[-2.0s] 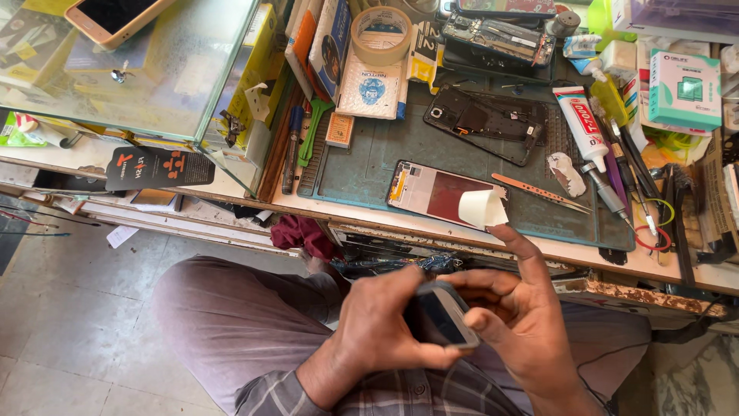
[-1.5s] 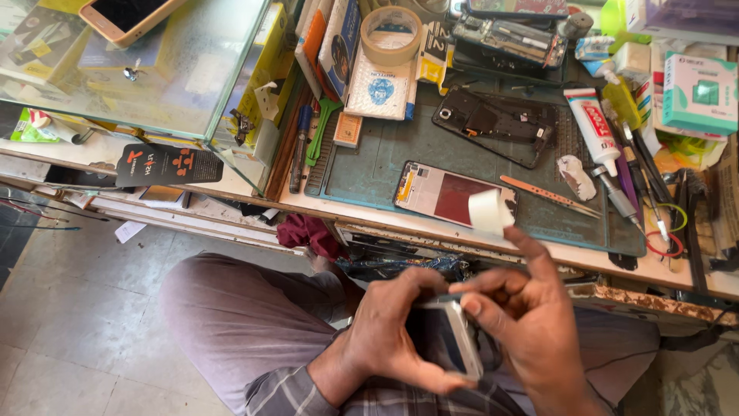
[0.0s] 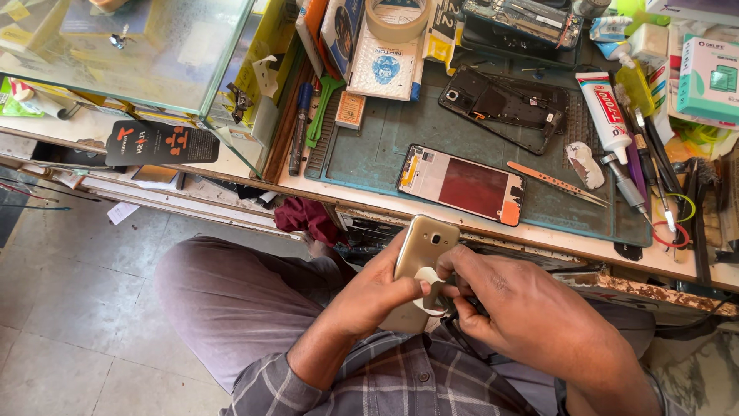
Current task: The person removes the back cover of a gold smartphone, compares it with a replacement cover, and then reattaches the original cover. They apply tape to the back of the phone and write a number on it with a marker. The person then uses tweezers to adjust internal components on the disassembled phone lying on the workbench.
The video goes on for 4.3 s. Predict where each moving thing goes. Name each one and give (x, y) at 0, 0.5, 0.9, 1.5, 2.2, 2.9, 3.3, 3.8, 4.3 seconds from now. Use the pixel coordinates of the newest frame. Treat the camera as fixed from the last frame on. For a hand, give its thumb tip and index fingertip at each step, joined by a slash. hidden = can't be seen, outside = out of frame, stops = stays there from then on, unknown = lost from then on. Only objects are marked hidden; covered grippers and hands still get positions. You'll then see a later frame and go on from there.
gold smartphone: (418, 273) (423, 279) (421, 280) (395, 269) (371, 266) (357, 225) (366, 213) (374, 248) (366, 262)
strip of masking tape: (428, 290) (433, 289) (420, 288) (387, 290) (369, 288) (368, 257) (376, 236) (386, 257) (375, 264)
black-rimmed clear phone case: hidden hidden (490, 313) (495, 144) (254, 18) (198, 36) stops
left hand: (425, 286)/(434, 226) (436, 285)/(444, 237) (435, 273)/(441, 266) (412, 257)/(413, 252) (380, 244)/(386, 239) (367, 208)/(370, 196) (371, 193)/(376, 188) (355, 243)/(353, 242) (344, 269)/(344, 257)
right hand: (455, 308)/(445, 268) (461, 299)/(450, 253) (506, 290)/(502, 246) (588, 134)/(600, 127) (311, 66)/(313, 48) (367, 251)/(375, 246) (382, 265)/(393, 240) (411, 266)/(417, 240) (391, 248)/(375, 212)

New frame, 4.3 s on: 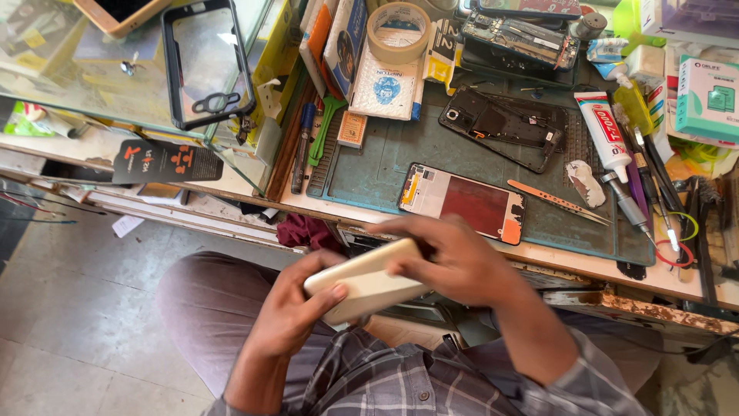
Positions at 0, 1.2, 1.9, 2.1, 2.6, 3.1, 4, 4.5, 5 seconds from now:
gold smartphone: (365, 281) (316, 291) (454, 367) (460, 370) (457, 364) (452, 362) (440, 172) stops
strip of masking tape: (374, 283) (321, 294) (453, 376) (457, 376) (454, 370) (457, 367) (448, 167) stops
grey marker pen: (301, 158) (349, 197) (489, 321) (486, 317) (493, 309) (501, 301) (529, 195) (489, 198) (487, 195)
blue marker cap: (308, 117) (291, 179) (458, 318) (455, 314) (458, 307) (458, 297) (401, 158) (406, 165) (408, 164)
left hand: (343, 288)/(343, 275) (287, 287)/(294, 268) (460, 338)/(447, 329) (468, 329)/(455, 329) (464, 313)/(450, 323) (454, 305)/(449, 307) (407, 168)/(414, 157) (413, 174)/(416, 163) (417, 174)/(419, 163)
right hand: (389, 267)/(373, 232) (354, 212)/(375, 207) (466, 333)/(465, 300) (466, 331)/(458, 294) (457, 322)/(461, 293) (468, 319)/(472, 271) (477, 197)/(486, 177) (447, 200)/(451, 185) (447, 199)/(451, 184)

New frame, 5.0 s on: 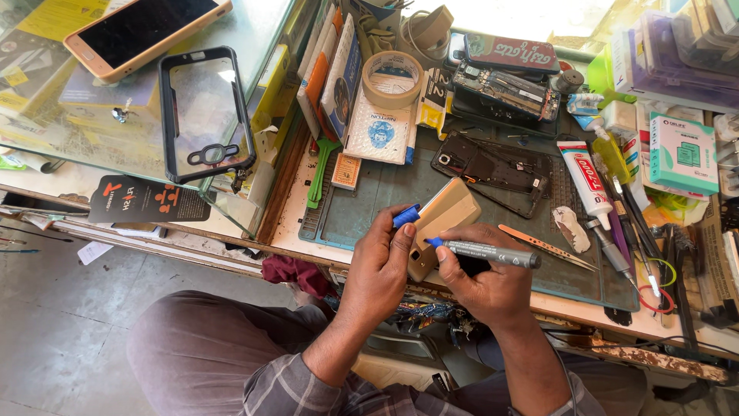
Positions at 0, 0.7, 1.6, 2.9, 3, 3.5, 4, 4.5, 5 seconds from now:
grey marker pen: (484, 252) (487, 253) (497, 244) (498, 240) (495, 241) (497, 242) (500, 239) (513, 236) (504, 241)
right hand: (442, 250)/(446, 235) (443, 252)/(449, 238) (453, 244)/(457, 233) (453, 237)/(458, 228) (452, 240)/(458, 230) (453, 238)/(461, 229) (457, 235)/(463, 225) (468, 236)/(474, 222) (461, 240)/(467, 228)

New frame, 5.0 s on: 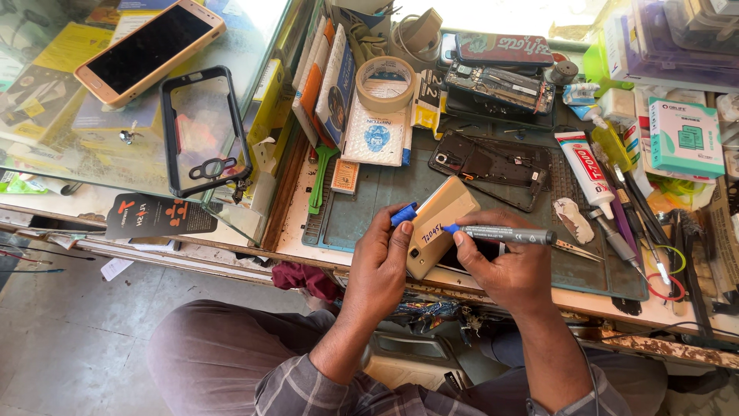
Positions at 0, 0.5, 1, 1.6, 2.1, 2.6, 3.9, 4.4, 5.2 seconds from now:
grey marker pen: (500, 233) (501, 229) (512, 226) (509, 227) (513, 230) (515, 232) (519, 226) (522, 222) (516, 225)
right hand: (458, 235)/(463, 223) (460, 230)/(465, 220) (466, 226)/(471, 215) (466, 229)/(470, 216) (464, 229)/(471, 217) (465, 228)/(472, 216) (472, 230)/(478, 218) (476, 222)/(480, 208) (473, 223)/(478, 209)

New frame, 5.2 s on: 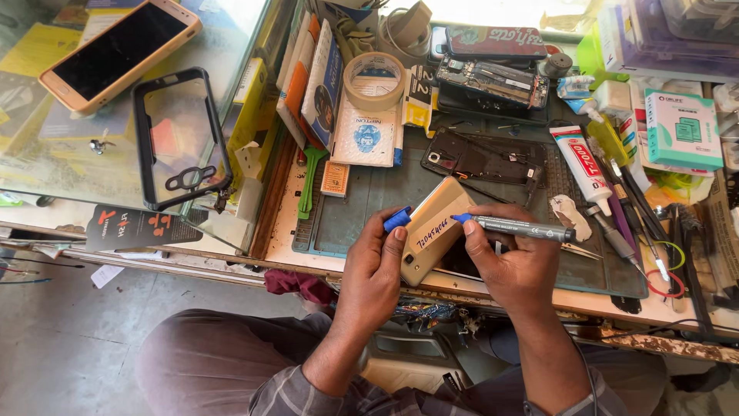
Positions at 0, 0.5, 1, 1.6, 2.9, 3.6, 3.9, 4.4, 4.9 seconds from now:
gold smartphone: (432, 230) (431, 231) (433, 245) (430, 326) (187, 200) (417, 260) (428, 272) (568, 221) (452, 240)
strip of masking tape: (441, 225) (439, 226) (438, 247) (435, 319) (197, 205) (382, 223) (448, 230) (547, 240) hidden
grey marker pen: (514, 226) (514, 227) (514, 234) (494, 295) (387, 191) stops
blue marker cap: (396, 220) (397, 220) (399, 224) (417, 286) (344, 195) stops
larger gold Samsung smartphone: (119, 53) (119, 53) (119, 53) (119, 53) (119, 53) (125, 47) (140, 45) (215, 227) (312, 333)
beige phone case: (120, 57) (120, 57) (120, 57) (120, 57) (120, 57) (128, 52) (143, 49) (227, 224) (312, 333)
left hand: (401, 227)/(406, 215) (402, 227)/(405, 215) (404, 237)/(412, 218) (411, 301)/(422, 280) (126, 229)/(115, 178) (141, 55)/(85, 5) (150, 76)/(97, 11) (237, 303)/(193, 193) (303, 343)/(327, 298)
right hand: (469, 226)/(474, 211) (468, 227)/(473, 216) (476, 243)/(472, 224) (463, 321)/(463, 293) (393, 209)/(395, 175) (435, 277)/(438, 258) (445, 287)/(444, 262) (525, 249)/(537, 207) (433, 273)/(467, 226)

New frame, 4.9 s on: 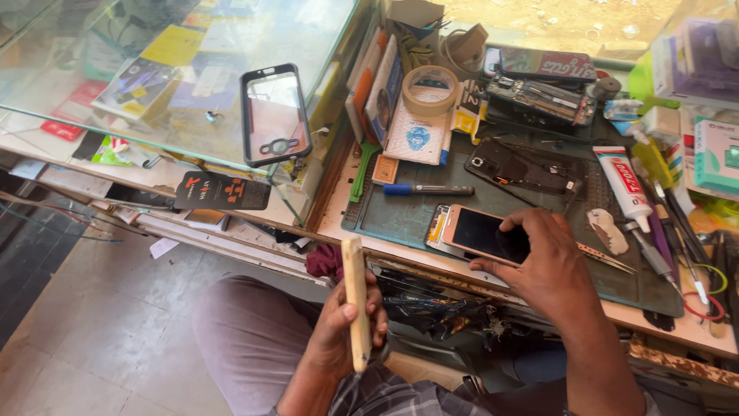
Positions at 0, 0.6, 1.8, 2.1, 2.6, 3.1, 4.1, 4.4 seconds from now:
gold smartphone: (494, 239) (498, 242) (498, 242) (498, 242) (498, 242) (498, 242) (449, 282) (402, 290)
larger gold Samsung smartphone: (357, 304) (393, 298) (399, 327) (310, 291) (293, 294) (325, 293) (385, 292) (378, 280)
beige phone case: (357, 304) (395, 299) (415, 321) (396, 309) (368, 83) (272, 123) (257, 43) (257, 43)
left hand: (351, 309)/(371, 279) (420, 328)/(383, 274) (409, 375)/(389, 283) (316, 312)/(317, 236) (252, 286)/(320, 238) (299, 276)/(347, 248) (362, 274)/(387, 259) (349, 287)/(395, 260)
right hand: (473, 268)/(511, 228) (444, 288)/(441, 267) (429, 284)/(412, 289) (439, 258)/(430, 253) (431, 108)/(431, 99) (311, 171)/(309, 107) (431, 318)/(450, 253) (390, 321)/(419, 263)

